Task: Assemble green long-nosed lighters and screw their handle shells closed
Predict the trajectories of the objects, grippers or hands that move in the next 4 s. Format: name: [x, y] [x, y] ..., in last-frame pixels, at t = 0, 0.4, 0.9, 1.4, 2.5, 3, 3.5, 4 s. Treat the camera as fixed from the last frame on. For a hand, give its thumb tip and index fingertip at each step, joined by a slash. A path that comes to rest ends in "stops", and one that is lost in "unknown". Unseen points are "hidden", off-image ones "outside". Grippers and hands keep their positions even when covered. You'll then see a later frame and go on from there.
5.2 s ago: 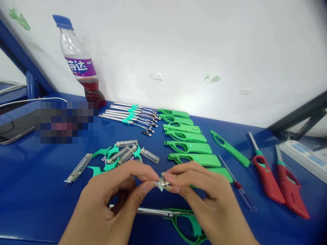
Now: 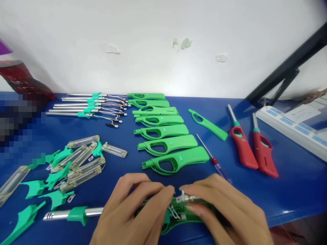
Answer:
clear plastic gas reservoir: [191, 198] [188, 197] [186, 200] [186, 199] hidden [183, 202] [182, 203] [188, 199]
left hand: [155, 194]/[173, 193] [156, 194]/[173, 194] [155, 201]/[172, 197] [158, 199]/[174, 196] [160, 200]/[171, 201] stops

